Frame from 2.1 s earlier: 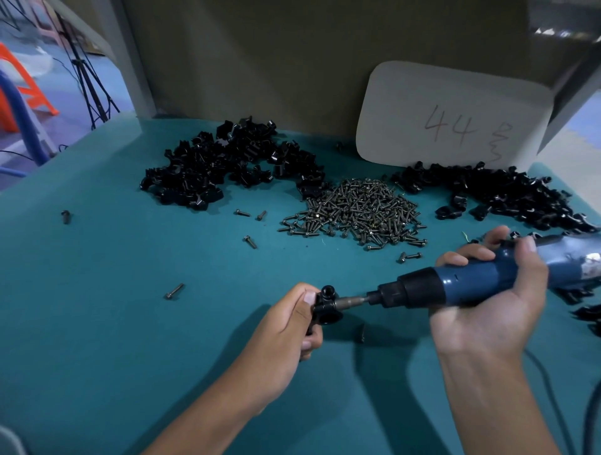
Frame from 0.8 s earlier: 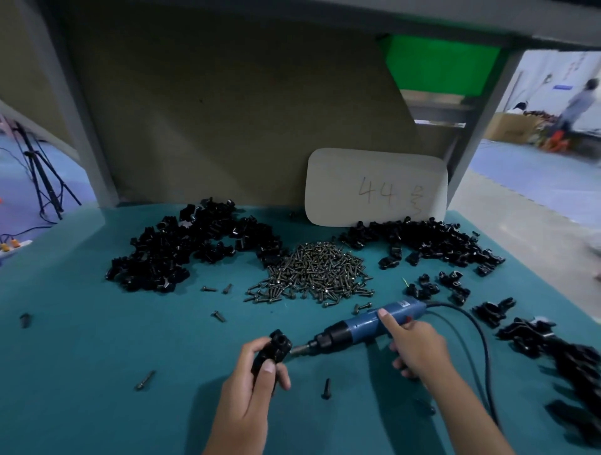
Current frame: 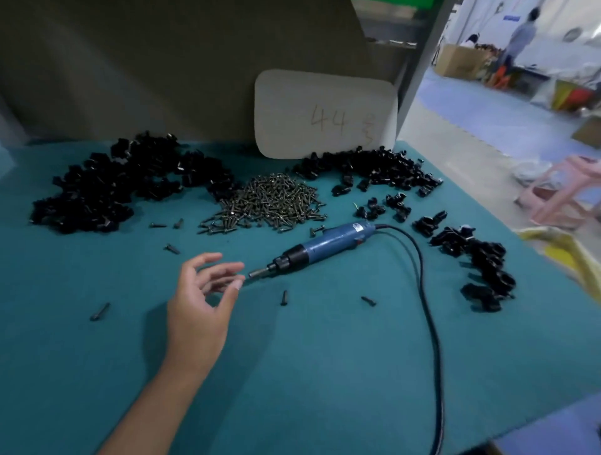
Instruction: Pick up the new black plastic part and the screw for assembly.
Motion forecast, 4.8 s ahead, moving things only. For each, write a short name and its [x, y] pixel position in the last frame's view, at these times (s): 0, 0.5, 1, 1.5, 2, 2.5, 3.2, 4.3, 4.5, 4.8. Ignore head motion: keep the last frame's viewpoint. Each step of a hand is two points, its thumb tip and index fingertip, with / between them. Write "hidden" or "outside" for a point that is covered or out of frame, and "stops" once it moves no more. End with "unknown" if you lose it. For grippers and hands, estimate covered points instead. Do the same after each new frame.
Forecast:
black plastic clamp body: hidden hidden hidden hidden [205, 262] [198, 267] [198, 265] [224, 265] stops
small black plastic clamp cap: [341, 190] [341, 190] [341, 190] [341, 190] [341, 190] [341, 190] [339, 194] [266, 260] [268, 258] [260, 254]

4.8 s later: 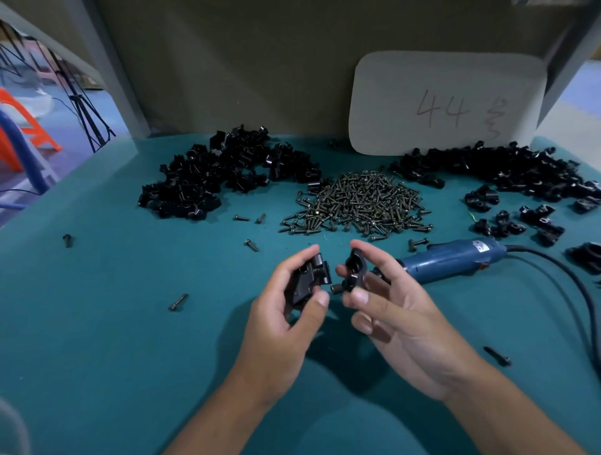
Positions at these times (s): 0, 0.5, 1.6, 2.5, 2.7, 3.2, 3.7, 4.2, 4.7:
black plastic clamp body: [307, 281] [309, 287] [304, 286] [315, 297] [314, 299] [312, 299] [301, 293] [300, 291] [297, 289]
small black plastic clamp cap: [355, 271] [359, 274] [376, 292] [348, 288] [349, 288] [344, 287] [328, 271] [322, 271] [309, 266]
left hand: [323, 290]/[320, 251] [333, 291]/[325, 259] [326, 290]/[319, 265] [338, 294]/[335, 268] [340, 295]/[337, 271] [337, 295]/[337, 273] [322, 290]/[324, 267] [321, 289]/[319, 263] [318, 286]/[317, 262]
right hand: [345, 295]/[347, 245] [367, 281]/[348, 247] [375, 309]/[368, 284] [342, 299]/[343, 269] [341, 303]/[349, 281] [344, 297]/[348, 281] [375, 255]/[366, 250] [353, 201]/[357, 193] [364, 193]/[359, 196]

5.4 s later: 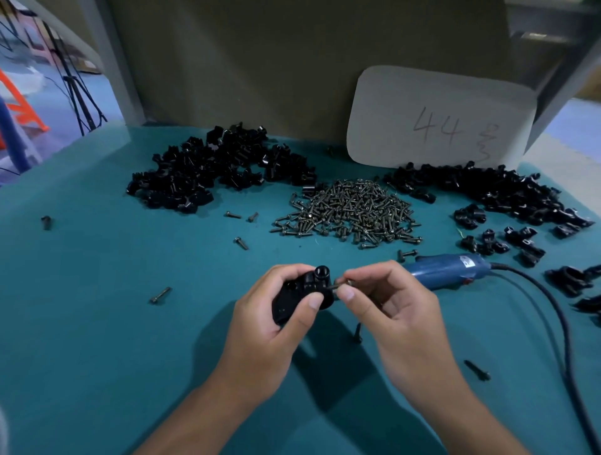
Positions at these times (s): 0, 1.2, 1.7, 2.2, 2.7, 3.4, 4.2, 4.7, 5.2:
black plastic clamp body: [294, 296] [296, 299] [296, 300] [306, 309] [304, 307] [279, 279] [285, 284] [290, 290] [292, 292]
small black plastic clamp cap: [323, 283] [326, 287] [325, 287] [338, 298] [334, 297] [299, 263] [305, 267] [312, 272] [315, 274]
dark metal screw: [339, 284] [339, 288] [336, 291] hidden hidden [291, 249] [299, 253] [308, 258] [311, 261]
dark metal screw: hidden hidden hidden hidden hidden hidden [329, 277] [330, 283] [335, 289]
left hand: [315, 293]/[315, 270] [317, 296]/[318, 274] [319, 298]/[320, 277] [332, 306]/[333, 285] [329, 306]/[329, 284] [310, 283]/[305, 262] [314, 297]/[314, 264] [314, 300]/[321, 272] [315, 300]/[322, 277]
right hand: [343, 292]/[345, 281] [341, 296]/[346, 287] [339, 292]/[335, 288] [354, 277]/[361, 320] [345, 296]/[349, 317] [360, 240]/[362, 237] [341, 276]/[334, 266] [332, 285]/[332, 282] [339, 292]/[330, 287]

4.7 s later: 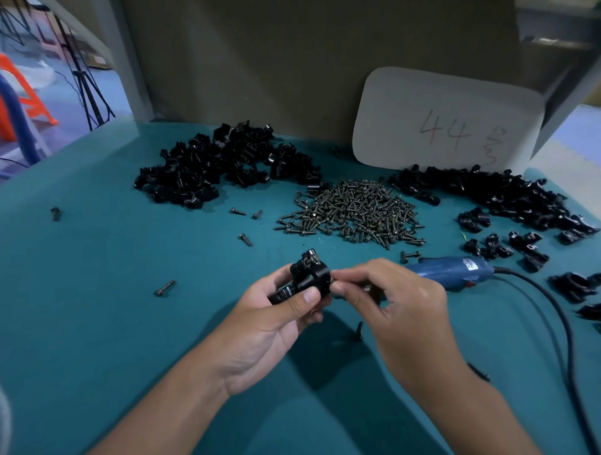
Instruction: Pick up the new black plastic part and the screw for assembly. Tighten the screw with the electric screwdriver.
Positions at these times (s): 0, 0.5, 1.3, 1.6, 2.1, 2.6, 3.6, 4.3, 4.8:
blue electric screwdriver: [428, 273] [428, 273] [428, 273] [428, 273] [451, 268] [524, 234] [489, 269] [489, 268] [480, 270]
black plastic clamp body: [293, 286] [295, 288] [306, 299] [299, 298] [270, 275] [308, 302] stops
small black plastic clamp cap: [316, 269] [318, 272] [332, 285] [323, 284] [288, 259] [331, 287] [327, 290] stops
dark metal screw: [312, 255] [315, 259] [334, 278] [330, 283] [293, 251] [340, 286] [335, 293] stops
dark metal screw: [333, 281] [338, 287] hidden hidden [305, 263] [345, 298] [341, 306] [345, 310] [340, 306]
left hand: [317, 296]/[324, 270] [318, 297]/[325, 275] [346, 320]/[340, 288] [334, 309]/[320, 281] [301, 277]/[285, 255] [338, 313]/[328, 275] [332, 303]/[335, 287] [334, 305]/[335, 299] [333, 307]/[329, 298]
right hand: [335, 283]/[335, 280] [342, 290]/[333, 284] [350, 284]/[366, 317] [429, 252]/[441, 300] [445, 253]/[445, 255] [521, 211]/[524, 213] [518, 233]/[518, 229] [525, 239]/[529, 235] [508, 239]/[509, 240]

